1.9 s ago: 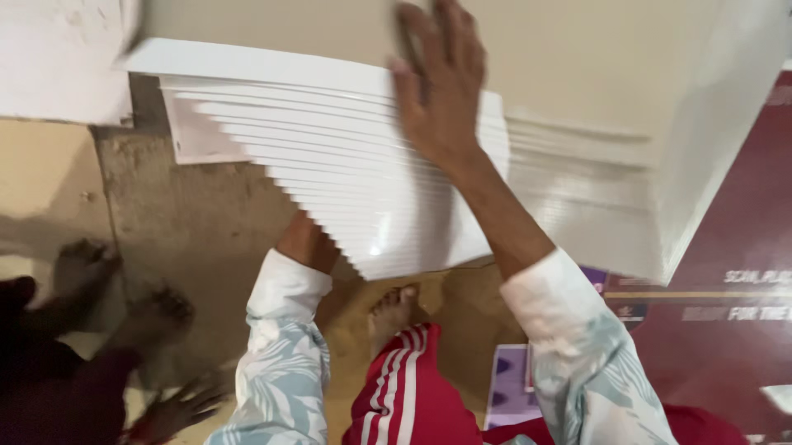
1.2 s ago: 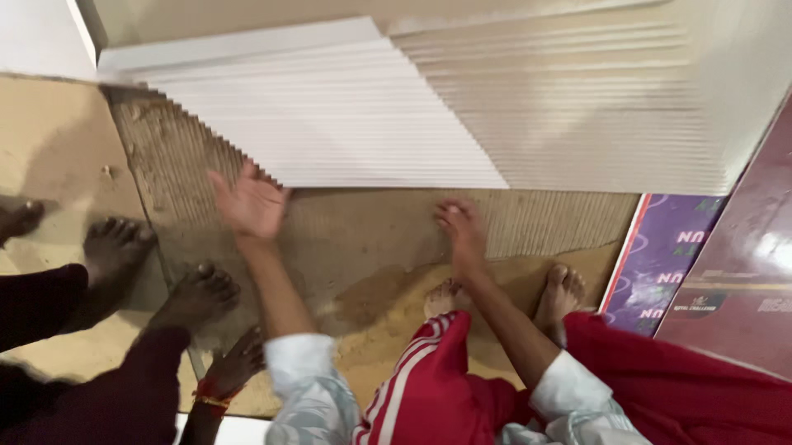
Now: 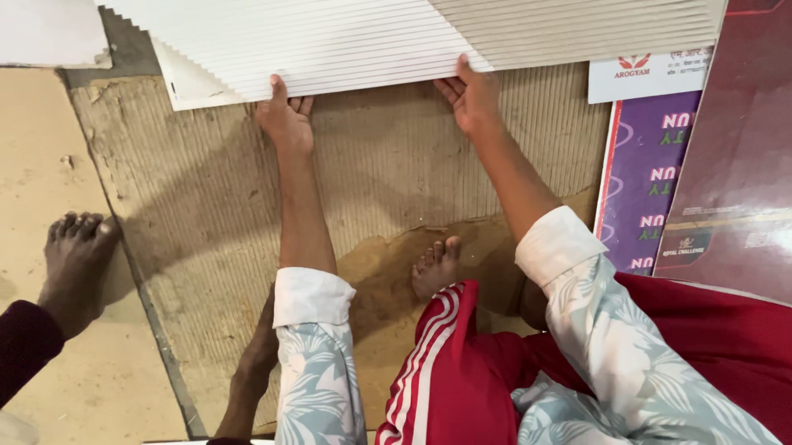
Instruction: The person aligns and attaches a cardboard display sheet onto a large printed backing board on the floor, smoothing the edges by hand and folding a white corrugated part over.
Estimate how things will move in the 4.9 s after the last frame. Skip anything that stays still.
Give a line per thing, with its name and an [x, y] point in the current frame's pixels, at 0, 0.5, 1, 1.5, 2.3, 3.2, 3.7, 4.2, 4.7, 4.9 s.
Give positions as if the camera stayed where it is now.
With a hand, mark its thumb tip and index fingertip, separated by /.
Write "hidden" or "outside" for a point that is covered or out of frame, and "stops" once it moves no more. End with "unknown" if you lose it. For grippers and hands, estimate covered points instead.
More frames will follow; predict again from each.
fanned stack of white and beige sheets: [415, 27] [422, 26] [418, 31] [400, 16] outside outside outside outside hidden hidden
purple Minty Jamun poster: [643, 179] [643, 179] [643, 179] [643, 179] [643, 179] [643, 179] [643, 179] [643, 179] [643, 179] [723, 190]
left hand: [276, 77]/[279, 72] [271, 79]/[276, 73] [268, 80]/[273, 76] [288, 55]/[281, 62] [316, 113]/[309, 99] [731, 219]/[757, 199] [741, 261]/[746, 255] [609, 125]/[627, 82] [569, 174]/[559, 144] [606, 156]/[580, 147]
right hand: [465, 51]/[454, 54] [481, 42]/[482, 42] [474, 41]/[491, 44] [486, 16]/[479, 36] [386, 119]/[435, 121] [734, 193]/[770, 172] [754, 264]/[760, 244] [720, 219]/[717, 188] [699, 207]/[693, 180] [704, 207]/[703, 183]

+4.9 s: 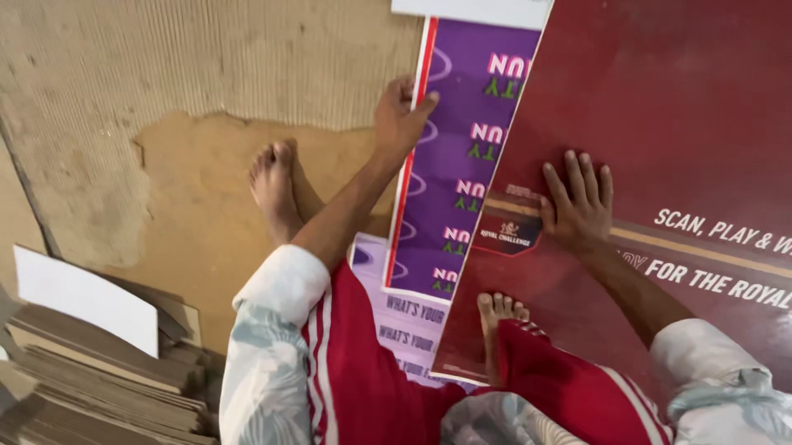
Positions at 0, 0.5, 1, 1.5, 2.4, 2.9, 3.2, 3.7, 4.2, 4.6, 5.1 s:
purple Minty Jamun poster: [458, 142] [494, 150] [500, 121] [504, 93] [443, 138] [464, 127] [463, 152] stops
left hand: [428, 94]/[413, 78] [518, 174]/[484, 109] [536, 196]/[522, 136] [537, 195]/[524, 142] [322, 145]/[309, 124] [278, 158]/[276, 142] unknown
right hand: [545, 197]/[550, 166] [548, 202]/[554, 174] [549, 200]/[553, 172] [547, 200]/[551, 173] [550, 197]/[552, 170] [547, 194]/[552, 168] [552, 194]/[558, 168] [487, 218]/[490, 207] [446, 284]/[431, 281] [402, 268]/[392, 266] [423, 286]/[415, 280]

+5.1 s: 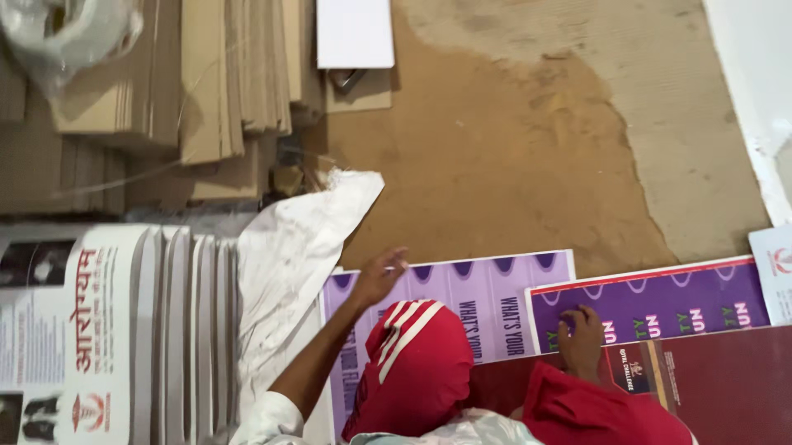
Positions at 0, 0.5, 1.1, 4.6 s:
purple Minty Jamun poster: [650, 309] [650, 309] [650, 309] [656, 374]
maroon Royal Challenge poster: [705, 389] [705, 389] [705, 389] outside
left hand: [404, 266]/[404, 249] [469, 265]/[465, 248] [651, 404]/[648, 380] outside
right hand: [560, 320]/[564, 311] [559, 325]/[569, 310] [573, 336]/[577, 323] [755, 441]/[759, 422]

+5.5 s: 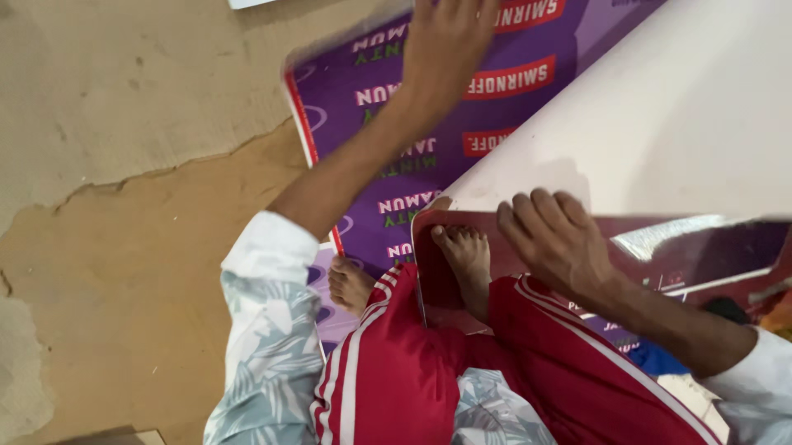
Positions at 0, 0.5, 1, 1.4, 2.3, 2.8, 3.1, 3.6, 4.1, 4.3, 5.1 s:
purple Minty Jamun poster: [397, 120] [366, 124] [364, 138] [351, 148] stops
maroon Royal Challenge poster: [650, 204] [552, 100] stops
bundle of printed Arogyam sheets with beige backs: hidden hidden hidden hidden outside outside outside outside outside outside [763, 238]
right hand: [524, 227]/[512, 204] [460, 173]/[434, 154] [498, 189]/[477, 178] [424, 225]/[404, 222] [419, 340]/[411, 345] [429, 389]/[413, 384] [433, 395]/[416, 393] [422, 394]/[414, 399] [416, 430]/[409, 433] [356, 427]/[345, 407] [547, 79]/[503, 67]

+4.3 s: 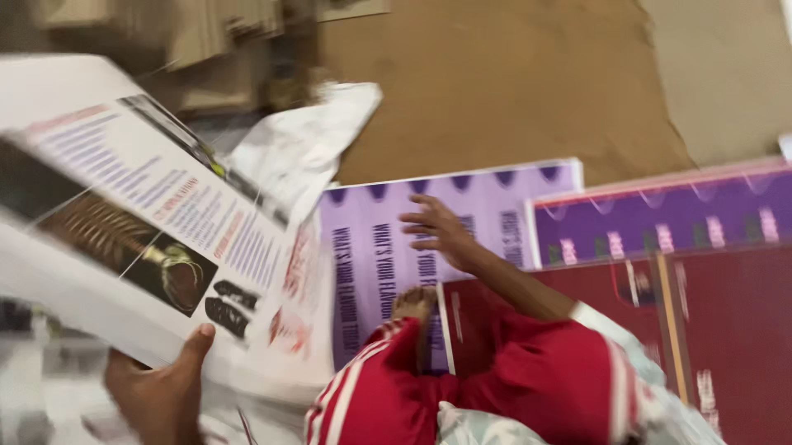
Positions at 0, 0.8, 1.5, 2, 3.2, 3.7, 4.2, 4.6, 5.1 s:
bundle of printed Arogyam sheets with beige backs: [155, 222] outside outside outside outside outside outside outside outside
left hand: [207, 324]/[162, 304] outside outside [767, 315]/[790, 296] [746, 297]/[751, 275] [662, 238]/[654, 211] [636, 226]/[630, 202] [619, 182]/[610, 186] [628, 187]/[626, 186]
right hand: [424, 208]/[412, 200] outside/[767, 336] outside outside outside outside outside outside outside

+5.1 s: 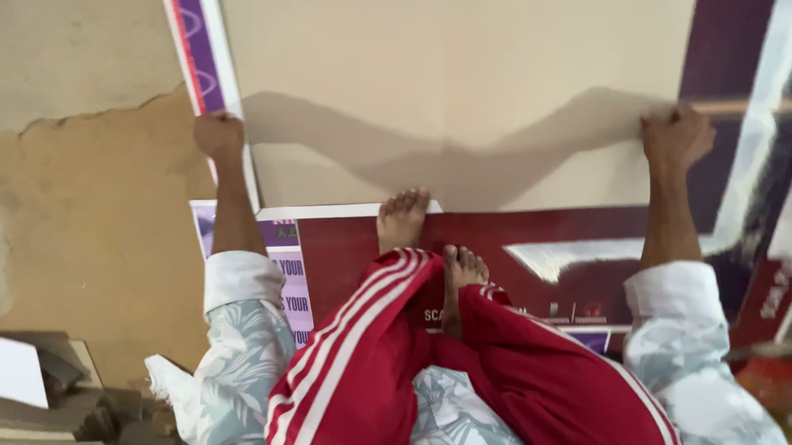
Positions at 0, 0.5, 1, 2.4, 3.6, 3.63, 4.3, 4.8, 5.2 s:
bundle of printed Arogyam sheets with beige backs: [445, 80] [416, 72] [425, 73] [440, 84] [451, 83] [450, 79] [436, 69] [449, 66] [445, 47]
left hand: [225, 115]/[226, 114] [213, 111]/[213, 120] [207, 113]/[205, 118] [479, 161]/[515, 119] [475, 161]/[508, 121] [475, 160]/[509, 120] [467, 160]/[500, 122] [460, 159]/[492, 119] [449, 151]/[482, 115]
right hand: [647, 121]/[664, 118] [634, 203]/[640, 190] [627, 206]/[621, 177] [641, 203]/[634, 194] [646, 173]/[638, 170] [647, 175]/[640, 171] [613, 172]/[615, 186] [652, 169]/[647, 174] [651, 169]/[652, 171]

